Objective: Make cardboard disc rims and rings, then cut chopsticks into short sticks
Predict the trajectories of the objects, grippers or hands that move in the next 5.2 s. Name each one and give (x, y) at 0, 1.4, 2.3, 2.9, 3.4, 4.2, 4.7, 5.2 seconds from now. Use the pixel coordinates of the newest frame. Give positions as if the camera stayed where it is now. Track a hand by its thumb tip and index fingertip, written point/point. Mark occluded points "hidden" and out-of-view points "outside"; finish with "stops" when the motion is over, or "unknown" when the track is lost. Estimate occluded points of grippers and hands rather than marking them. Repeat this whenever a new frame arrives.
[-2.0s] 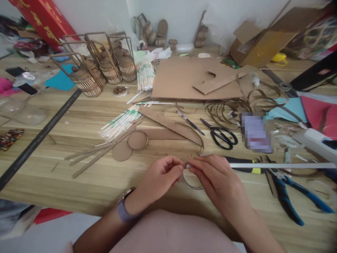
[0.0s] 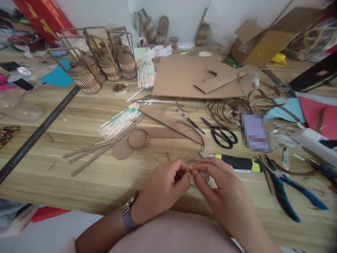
notched cardboard strip: (232, 171) (234, 172) (238, 174) (229, 174) (183, 158) (160, 149) (169, 158) (199, 168)
white tape backing strip: (240, 171) (239, 172) (238, 174) (230, 174) (215, 156) (256, 174) hidden hidden
left hand: (187, 175)/(188, 180) (188, 177)/(188, 183) (175, 170)/(174, 175) (186, 177)/(187, 168) (159, 159)/(162, 155) (123, 149)/(123, 147) (140, 152)/(139, 149) (168, 159)/(168, 155)
right hand: (196, 169)/(193, 175) (196, 171)/(192, 177) (208, 165)/(206, 172) (198, 167)/(198, 172) (238, 151)/(229, 152) (270, 164)/(267, 168) outside/(330, 155) (227, 177)/(223, 163)

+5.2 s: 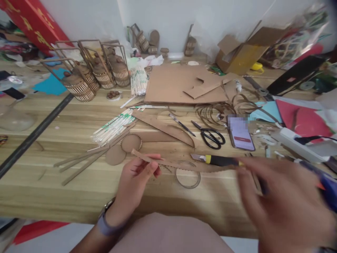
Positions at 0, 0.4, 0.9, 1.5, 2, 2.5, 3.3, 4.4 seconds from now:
notched cardboard strip: (187, 168) (192, 170) (185, 186) (215, 165) (190, 178) (189, 178) (186, 177) (222, 174)
plain cardboard disc: (115, 155) (115, 155) (115, 155) (115, 153) (116, 151) (126, 169) (142, 168) (166, 173)
left hand: (158, 161)/(160, 157) (174, 173)/(176, 163) (159, 175)/(157, 180) (136, 154)/(131, 152) (121, 155)/(109, 145) (120, 160)/(124, 169) (137, 169)/(146, 164) (166, 172)/(169, 174)
right hand: (213, 174)/(208, 162) (189, 172)/(188, 172) (189, 187)/(188, 192) (215, 164)/(215, 168) (193, 177)/(194, 181) (192, 175)/(193, 181) (191, 175)/(192, 181) (190, 173)/(190, 182)

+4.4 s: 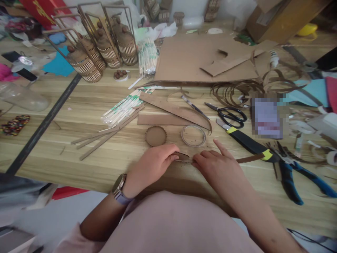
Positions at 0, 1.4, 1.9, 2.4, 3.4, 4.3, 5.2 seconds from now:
notched cardboard strip: (240, 161) (248, 175) (239, 180) (193, 174) (199, 176) (206, 180) (230, 164)
plain cardboard disc: (178, 156) (185, 159) (176, 157) (186, 156) (194, 161) (200, 161) (173, 135)
left hand: (176, 155)/(179, 158) (178, 157)/(182, 161) (163, 153)/(164, 144) (169, 158)/(172, 154) (179, 168)/(175, 167) (178, 160)/(177, 168) (179, 135)/(175, 139)
right hand: (201, 158)/(200, 166) (191, 160)/(191, 156) (189, 156)/(190, 163) (195, 159)/(201, 170) (203, 162)/(203, 170) (208, 162)/(204, 168) (204, 154)/(201, 150)

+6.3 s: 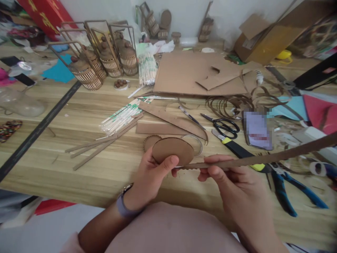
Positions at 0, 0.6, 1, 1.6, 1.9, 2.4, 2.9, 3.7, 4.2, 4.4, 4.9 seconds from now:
notched cardboard strip: (247, 161) (249, 160) (249, 159) (244, 163) (215, 157) (218, 165) (216, 167) (216, 171) (210, 172) (202, 177) (197, 185)
plain cardboard disc: (173, 151) (180, 159) (185, 165) (187, 160) (179, 155) (178, 155) (180, 159) (187, 168) (185, 167) (185, 167) (182, 173)
left hand: (178, 155)/(172, 155) (187, 164)/(183, 158) (191, 170)/(187, 166) (195, 171)/(191, 153) (193, 164)/(193, 155) (191, 162)/(189, 154) (195, 168)/(192, 158) (202, 180)/(198, 167) unknown
right hand: (206, 162)/(204, 162) (207, 165)/(205, 164) (205, 170)/(202, 167) (198, 171)/(200, 180) (207, 168)/(203, 161) (215, 164)/(213, 166) (216, 166)/(216, 167) (212, 171)/(211, 175) (204, 173)/(203, 176) (201, 172)/(199, 173) (203, 170)/(201, 164)

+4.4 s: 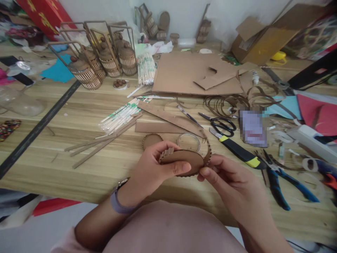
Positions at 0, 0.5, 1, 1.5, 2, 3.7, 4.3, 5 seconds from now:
notched cardboard strip: (199, 171) (194, 180) (190, 187) (186, 184) (192, 189) (185, 168) (189, 177) (187, 169)
plain cardboard disc: (182, 162) (180, 169) (182, 173) (180, 171) (184, 179) (182, 185) (182, 191) (182, 185)
left hand: (193, 165)/(182, 156) (191, 167)/(183, 165) (190, 175)/(188, 169) (180, 161)/(178, 150) (184, 171)/(185, 162) (176, 157)/(196, 167) (189, 170)/(200, 178) (178, 162)/(196, 166)
right hand: (198, 167)/(196, 169) (200, 164)/(198, 160) (196, 169)/(194, 171) (195, 170)/(192, 165) (197, 169)/(194, 164) (194, 173)/(193, 171) (189, 182)/(194, 186) (192, 182)/(193, 166)

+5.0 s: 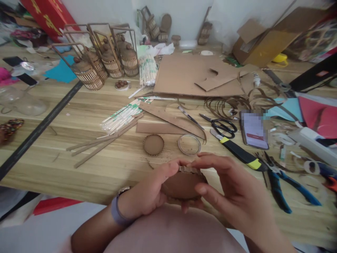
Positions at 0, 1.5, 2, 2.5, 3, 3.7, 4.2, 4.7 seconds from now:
notched cardboard strip: (187, 169) (189, 181) (189, 174) (189, 173) (187, 176) (190, 179) (192, 184) (190, 179)
plain cardboard disc: (183, 185) (181, 188) (183, 182) (184, 179) (181, 181) (180, 178) (185, 189) (179, 189)
left hand: (179, 162)/(197, 167) (189, 180)/(194, 188) (188, 174)/(193, 181) (187, 172)/(193, 180) (186, 171)/(193, 184) (191, 181)/(200, 179) (190, 183)/(201, 186) (189, 177)/(202, 188)
right hand: (193, 182)/(194, 166) (197, 179)/(188, 179) (196, 172)/(193, 174) (198, 170)/(194, 172) (196, 172)/(193, 172) (199, 180)/(199, 184) (202, 185)/(203, 188) (201, 184)/(187, 175)

